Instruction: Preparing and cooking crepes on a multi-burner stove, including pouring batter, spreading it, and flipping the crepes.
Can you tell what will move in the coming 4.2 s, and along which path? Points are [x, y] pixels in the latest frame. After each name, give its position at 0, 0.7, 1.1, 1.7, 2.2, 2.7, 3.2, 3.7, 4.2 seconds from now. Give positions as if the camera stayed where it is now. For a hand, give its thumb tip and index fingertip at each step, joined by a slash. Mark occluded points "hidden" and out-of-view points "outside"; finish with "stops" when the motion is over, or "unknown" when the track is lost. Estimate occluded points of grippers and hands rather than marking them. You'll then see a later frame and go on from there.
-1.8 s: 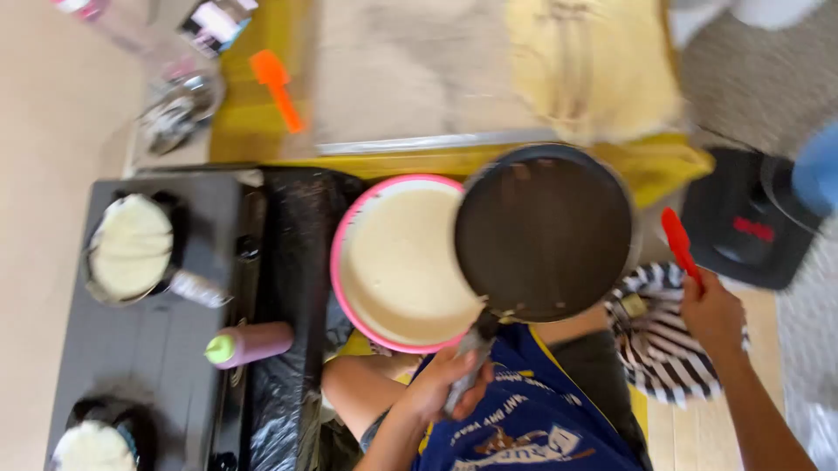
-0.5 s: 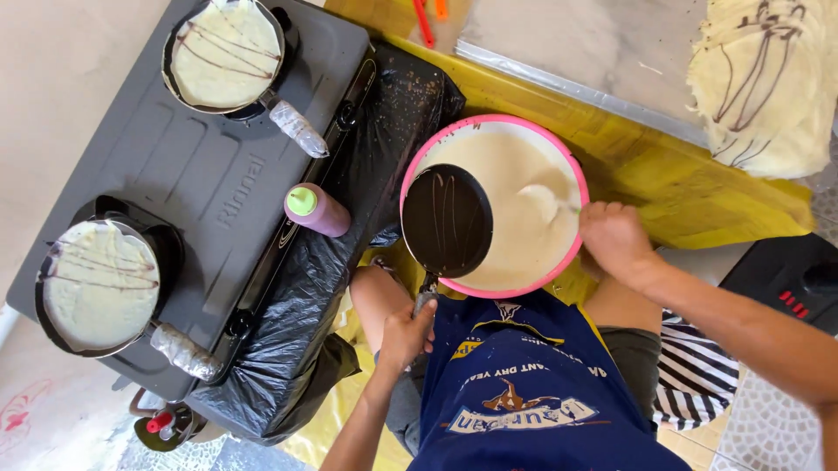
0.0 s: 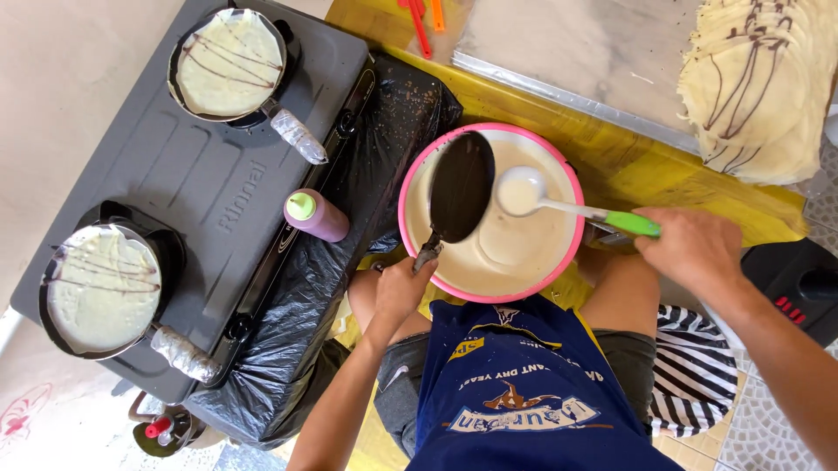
black frying pan with wrapped handle: [461, 187] [443, 175] [477, 155] [520, 197] [543, 189] [468, 187] [493, 201] [480, 196] [457, 180]
ladle with green handle: [576, 209] [543, 167] [536, 199] [566, 191] [610, 182] [583, 232] [556, 264] [548, 277] hidden
crepe with chocolate lines: hidden hidden hidden [520, 198] [544, 189] [467, 185] hidden hidden hidden
left hand: [433, 262]/[417, 284] [430, 270]/[446, 287] [464, 245]/[477, 265] [478, 260]/[471, 280] [482, 283]/[484, 301] [420, 272]/[394, 285] [429, 274]/[407, 280] [431, 264]/[419, 281] [461, 276]/[463, 295]
right hand: [638, 239]/[635, 213] [612, 216]/[606, 183] [604, 243]/[598, 214] [604, 240]/[609, 212] [654, 238]/[668, 208] [624, 267]/[620, 247] [582, 290]/[577, 273] [553, 288]/[546, 271] [275, 107]/[279, 138]

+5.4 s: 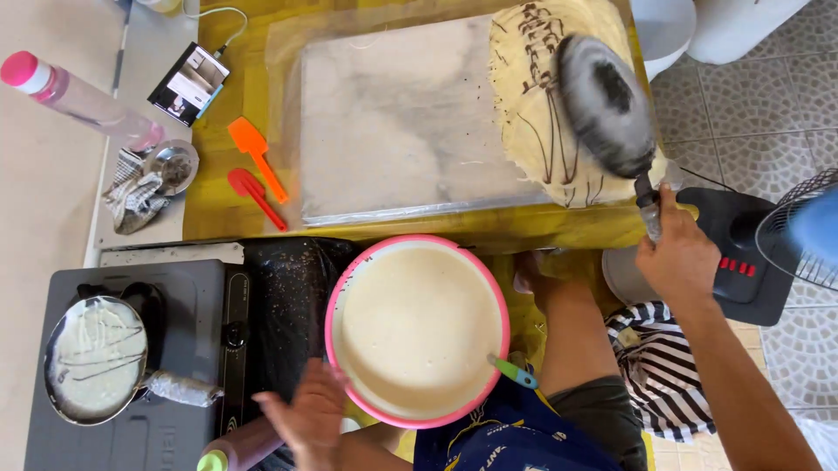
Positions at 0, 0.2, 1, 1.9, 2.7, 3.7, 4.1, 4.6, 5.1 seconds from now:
black frying pan with wrapped handle: [605, 107] [588, 137] outside [418, 370] outside [371, 354] [368, 347] [337, 357] [339, 337]
ladle with green handle: [501, 365] [501, 365] [501, 365] [501, 365] hidden [487, 309] [486, 329] [419, 337] [397, 389]
squeeze bottle with green cap: [244, 445] [244, 445] [244, 445] [426, 341] [291, 410] [250, 451] stops
crepe with chocolate lines: [550, 131] hidden hidden [577, 141] stops
left hand: [262, 398]/[318, 361] [343, 394]/[394, 378] outside [451, 461]/[455, 470] outside [390, 447]/outside [377, 430]/[369, 461] [350, 431]/[368, 453] [402, 433]/[418, 435]
right hand: [647, 239]/[668, 185] [644, 234]/[657, 193] [328, 434]/[344, 452] [448, 363]/[438, 327] [296, 445]/[285, 387] [518, 312]/[516, 309] [553, 323]/[544, 310] [506, 330]/[479, 322] [488, 379]/[467, 368]

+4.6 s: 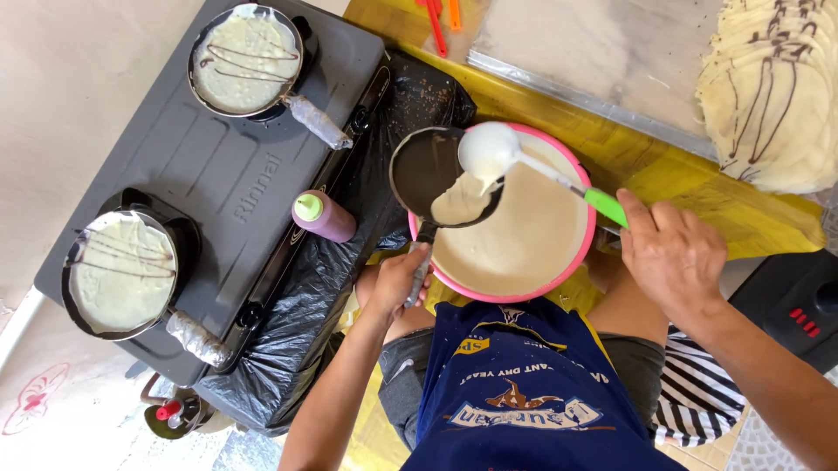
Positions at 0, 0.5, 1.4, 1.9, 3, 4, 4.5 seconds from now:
black frying pan with wrapped handle: [446, 178] [453, 164] [528, 194] [558, 198] [522, 210] [488, 213] [515, 214]
ladle with green handle: [560, 179] [557, 189] [596, 192] [610, 189] [582, 184] [607, 220] [604, 198]
left hand: [426, 243]/[430, 270] [463, 274]/[471, 285] [479, 282]/[470, 297] [496, 307]/[496, 322] [458, 296]/[460, 314] [425, 299]/[434, 316] [453, 314]/[455, 326]
right hand: [639, 216]/[623, 194] [641, 221]/[628, 203] [652, 242]/[656, 212] [689, 247]/[680, 212] [658, 228]/[638, 210] [659, 286]/[664, 250] [651, 260]/[670, 233]

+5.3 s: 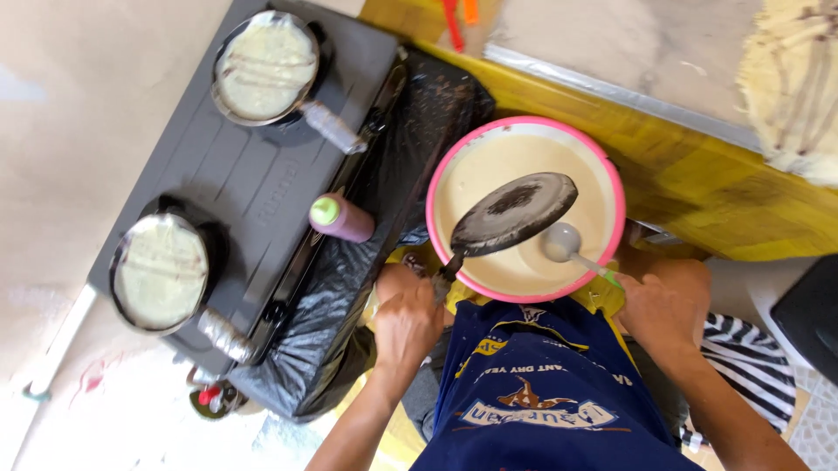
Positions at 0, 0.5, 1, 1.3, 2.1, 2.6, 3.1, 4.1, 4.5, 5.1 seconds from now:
black frying pan with wrapped handle: [515, 215] [501, 207] [485, 208] [286, 177] [165, 275] stops
black frying pan with wrapped handle: [160, 272] [160, 272] [148, 275] [68, 221] outside outside [447, 126] [452, 250] [498, 246] [253, 287]
ladle with green handle: [592, 266] [582, 281] [598, 287] stops
squeeze bottle with green cap: [342, 218] [342, 218] [342, 218] [342, 218] [342, 218] [342, 218] [342, 218] [530, 282] [596, 233] [373, 202]
crepe with chocolate lines: [161, 271] [161, 271] [154, 272] [91, 206] [818, 133] [826, 117] [833, 105] stops
left hand: [427, 301]/[425, 307] [460, 289]/[446, 287] [413, 281]/[415, 287] [332, 296]/[339, 301] unknown
right hand: [624, 313]/[618, 274] [604, 296]/[583, 287] [213, 323]/[229, 334] [225, 282]/[224, 294] [761, 273]/[766, 270] [829, 237]/outside [538, 298]/[514, 254] [524, 315]/[521, 267] [584, 271]/[605, 235] [366, 231]/[373, 183]

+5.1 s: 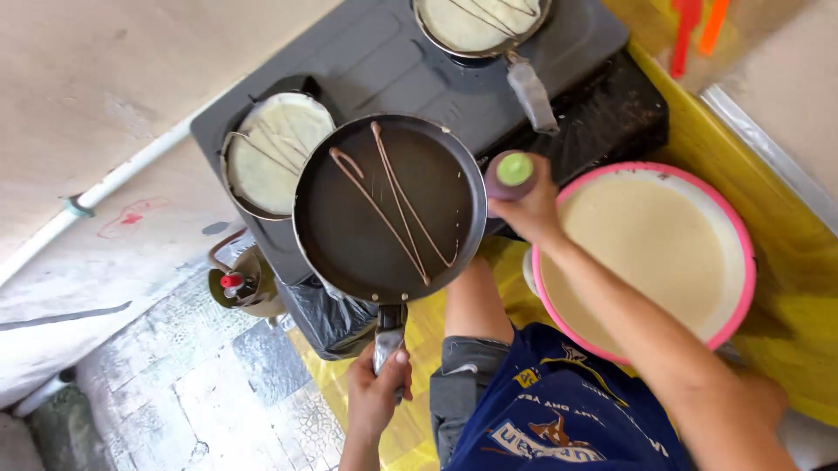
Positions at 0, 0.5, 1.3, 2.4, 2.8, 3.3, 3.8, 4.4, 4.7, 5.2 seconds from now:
black frying pan with wrapped handle: [389, 209] [575, 238] [819, 351] [616, 250] [645, 240] [668, 223] [660, 215] [713, 288] [751, 304] [761, 299]
ladle with green handle: [687, 370] [687, 370] hidden [705, 324] [775, 348] [769, 299] [804, 297] [771, 304] [769, 312] [813, 333]
squeeze bottle with green cap: [512, 178] [479, 180] stops
left hand: [404, 350]/[403, 367] [493, 359]/[483, 366] [632, 388]/[606, 390] [535, 325]/[507, 339] [552, 289]/[514, 289] [576, 273]/[551, 291] [581, 313]/[577, 322] [617, 296]/[595, 320] [619, 334]/[590, 341] [610, 341]/[593, 353]
right hand: [492, 203]/[521, 160] [665, 211]/[670, 201] outside [724, 350]/[712, 351] outside/[836, 380] [814, 384]/[823, 348] outside [801, 385]/[829, 357] [791, 388]/[811, 359] [831, 416]/outside

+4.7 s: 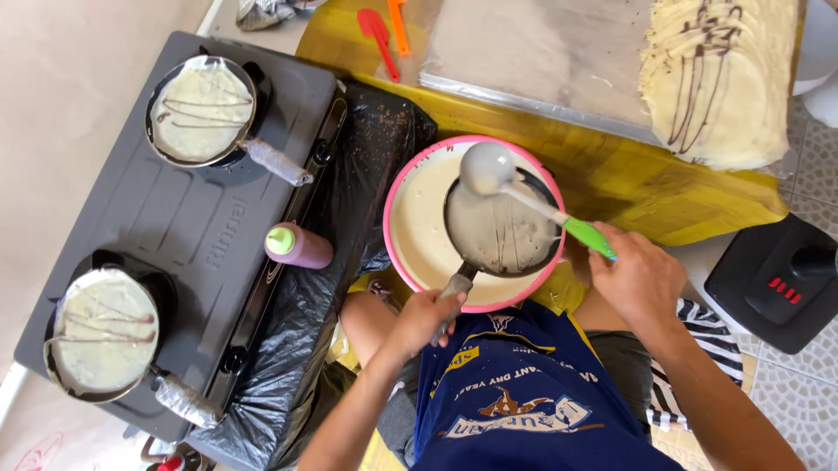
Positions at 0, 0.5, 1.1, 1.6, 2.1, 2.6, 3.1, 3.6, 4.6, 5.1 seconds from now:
black frying pan with wrapped handle: [202, 111] [202, 111] [202, 111] [202, 111] [202, 111] [202, 76] [555, 53] [735, 111] [472, 82] [101, 431]
black frying pan with wrapped handle: [503, 222] [508, 214] [462, 219] [454, 223] [421, 215] [431, 203] [206, 108] stops
ladle with green handle: [547, 211] [572, 210] [553, 262] [543, 277] [551, 281] stops
crepe with chocolate lines: [202, 110] [202, 110] [202, 110] [202, 110] [202, 110] [195, 72] [551, 47] [754, 89] [779, 64] hidden
left hand: [465, 296]/[453, 314] [463, 305]/[464, 321] [404, 300]/[384, 305] [419, 294]/[399, 305] [408, 276]/[399, 293] [437, 291]/[437, 316] [267, 160]/[286, 168] [275, 194]/[338, 184] [559, 258]/[524, 208] [277, 463]/[282, 456]
right hand: [599, 253]/[597, 224] [622, 258]/[636, 228] [594, 287]/[587, 276] [565, 290]/[555, 278] [417, 184]/[410, 173] [267, 122]/[273, 139] [648, 170]/[614, 164] [714, 254]/[701, 257] [562, 225]/[533, 250] [303, 291]/[309, 219]

